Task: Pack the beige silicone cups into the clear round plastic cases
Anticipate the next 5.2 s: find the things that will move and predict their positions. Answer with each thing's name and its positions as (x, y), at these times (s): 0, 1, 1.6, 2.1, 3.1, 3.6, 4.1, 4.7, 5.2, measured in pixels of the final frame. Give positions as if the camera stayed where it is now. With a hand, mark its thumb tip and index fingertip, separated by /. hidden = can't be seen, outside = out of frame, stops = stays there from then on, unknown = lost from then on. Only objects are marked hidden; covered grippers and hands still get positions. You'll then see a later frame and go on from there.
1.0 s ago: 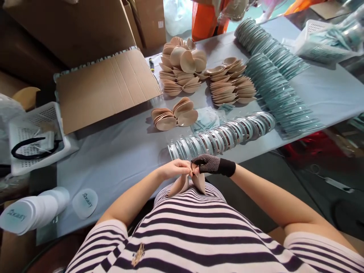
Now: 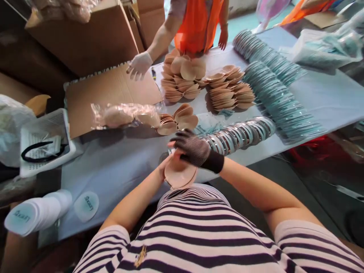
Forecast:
beige silicone cup pair: (180, 171) (184, 160) (174, 162) (168, 162) (192, 167) (192, 155) (187, 169) (185, 161) (199, 171)
small white sachet with teal logo: hidden hidden (202, 128) (200, 137) (192, 165) (188, 156) (183, 169) (183, 162) (194, 171)
left hand: (181, 152)/(188, 154) (182, 156)/(181, 156) (171, 161)/(170, 158) (167, 162)/(166, 160) (192, 161)/(190, 158) (190, 156)/(189, 154) (188, 167)/(187, 166) (187, 163)/(189, 161) (190, 161)/(189, 155)
right hand: (176, 159)/(167, 151) (205, 126)/(211, 121) (206, 129)/(208, 123) unknown

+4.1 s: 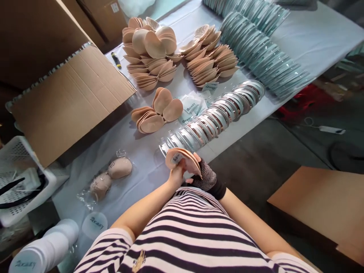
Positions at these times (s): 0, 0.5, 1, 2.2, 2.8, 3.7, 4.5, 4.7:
beige silicone cup pair: (183, 160) (178, 153) (196, 159) (192, 155) (201, 154) (192, 150) (186, 147) (188, 148)
small white sachet with teal logo: (179, 161) (177, 154) (191, 160) hidden hidden hidden hidden hidden
left hand: (184, 157)/(183, 156) (181, 154)/(183, 150) (185, 151)/(182, 145) unknown
right hand: (188, 178)/(191, 154) (190, 159)/(187, 146) (203, 160)/(201, 152) (196, 161)/(197, 153) (203, 161)/(205, 152) (195, 155)/(195, 145) (189, 152)/(191, 141) (191, 153)/(194, 145)

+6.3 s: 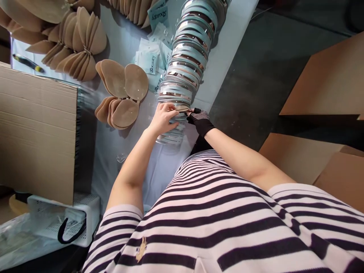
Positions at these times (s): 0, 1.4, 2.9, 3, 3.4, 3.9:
beige silicone cup pair: (125, 80) (125, 80) (126, 105) (131, 113) (171, 153) (186, 157)
left hand: (177, 123)/(179, 116) (182, 116)/(178, 114) (123, 104)/(131, 110) (129, 112)/(136, 118) (166, 138)/(171, 142) (179, 149)/(182, 152)
right hand: (186, 112)/(185, 111) (184, 120)/(183, 119) (128, 102)/(132, 103) (134, 107)/(138, 109) (166, 134)/(171, 134) (179, 141)/(181, 142)

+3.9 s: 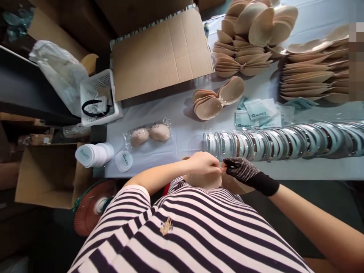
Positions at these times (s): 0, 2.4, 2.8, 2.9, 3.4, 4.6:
beige silicone cup pair: (220, 180) (215, 163) (215, 154) (218, 154) (222, 134) (201, 151)
small white sachet with teal logo: hidden hidden hidden hidden (261, 110) (207, 163)
left hand: (221, 170)/(217, 173) (212, 144)/(222, 152) (218, 143)/(223, 147) (215, 147)/(220, 146) (214, 138)/(213, 136) (202, 145)/(210, 141)
right hand: (225, 167)/(221, 168) (233, 144)/(231, 130) (227, 136)/(225, 138) (228, 138)/(225, 140) (260, 117)/(253, 110) (204, 146)/(202, 141)

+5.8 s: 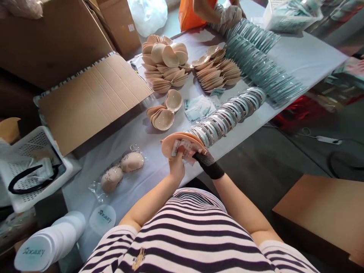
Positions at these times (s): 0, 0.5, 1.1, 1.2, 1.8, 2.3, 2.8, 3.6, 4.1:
beige silicone cup pair: (182, 145) (191, 158) (202, 152) (205, 153) (199, 156) (193, 151) (195, 150) (195, 151) hidden
small white sachet with teal logo: (183, 149) (193, 164) hidden hidden hidden hidden hidden hidden hidden
left hand: (182, 145)/(178, 142) (185, 157)/(181, 150) (190, 147)/(193, 142) (191, 148)/(193, 143) (191, 150)/(192, 147) (189, 156)/(191, 151) (190, 157)/(190, 153) (190, 159)/(193, 153) (195, 153)/(191, 154)
right hand: (188, 150)/(186, 144) (198, 162)/(196, 153) (206, 158)/(207, 150) (210, 159)/(211, 151) (204, 164)/(203, 153) (196, 155)/(196, 149) (199, 154)/(199, 154) (197, 157)/(198, 157) (194, 158)/(197, 155)

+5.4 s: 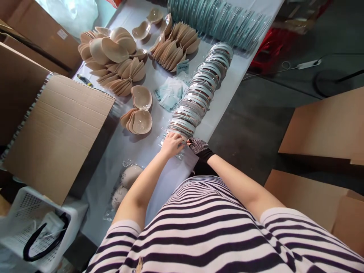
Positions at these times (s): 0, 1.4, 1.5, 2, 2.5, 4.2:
beige silicone cup pair: (142, 110) (142, 110) (142, 110) (142, 110) (142, 110) (180, 145)
left hand: (184, 145)/(184, 143) (173, 135)/(178, 130) (171, 135)/(177, 127) (182, 143)/(183, 136) (186, 135)/(179, 134) (173, 135)/(176, 141)
right hand: (187, 142)/(186, 143) (185, 143)/(187, 143) (185, 140)/(188, 142) (187, 135)/(188, 132) (188, 136)/(189, 137) (176, 135)/(177, 135)

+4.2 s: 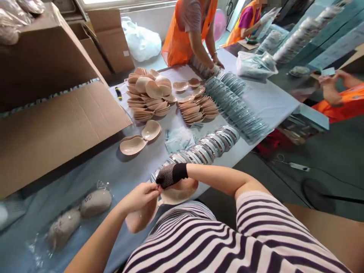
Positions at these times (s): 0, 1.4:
beige silicone cup pair: (161, 200) (141, 236)
left hand: (159, 189)/(159, 196) (144, 222)/(150, 221)
right hand: (162, 187)/(163, 188) (147, 217)/(149, 219)

